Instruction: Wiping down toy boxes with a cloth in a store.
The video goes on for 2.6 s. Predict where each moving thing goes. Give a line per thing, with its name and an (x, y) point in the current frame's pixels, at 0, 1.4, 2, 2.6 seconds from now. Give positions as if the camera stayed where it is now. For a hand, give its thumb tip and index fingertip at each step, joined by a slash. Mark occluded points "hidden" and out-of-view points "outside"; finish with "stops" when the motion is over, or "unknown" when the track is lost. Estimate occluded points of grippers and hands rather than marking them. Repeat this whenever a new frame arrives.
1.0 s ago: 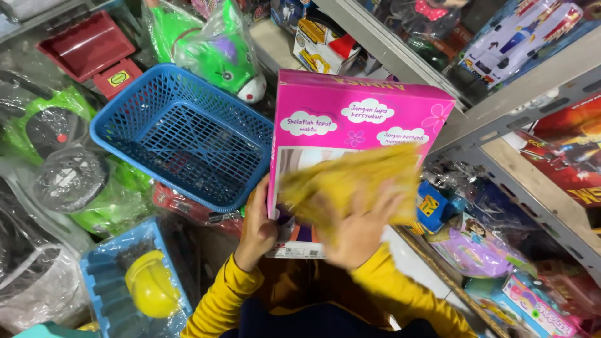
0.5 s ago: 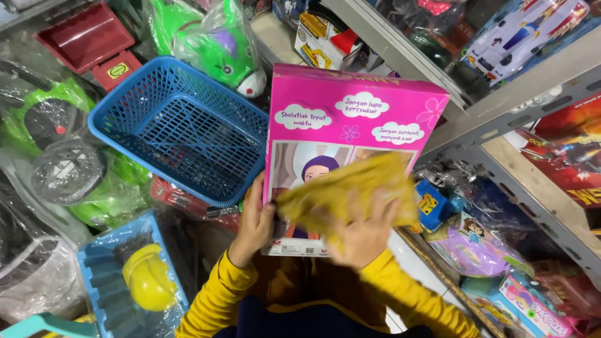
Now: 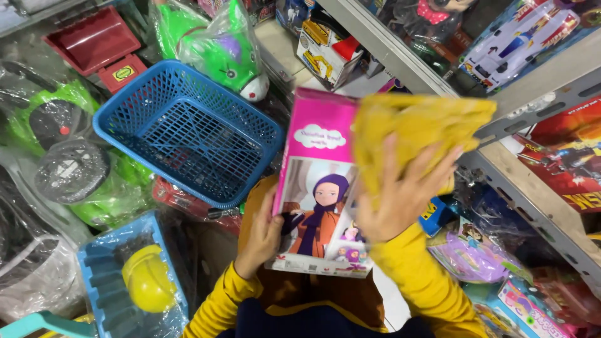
pink doll box: (336, 183) (348, 175) (346, 175) (339, 172)
yellow cloth: (413, 141) (335, 228) (357, 231) (325, 227)
right hand: (363, 172)/(388, 134) (312, 269)/(302, 245) (330, 256)/(335, 237) (312, 269)/(293, 243)

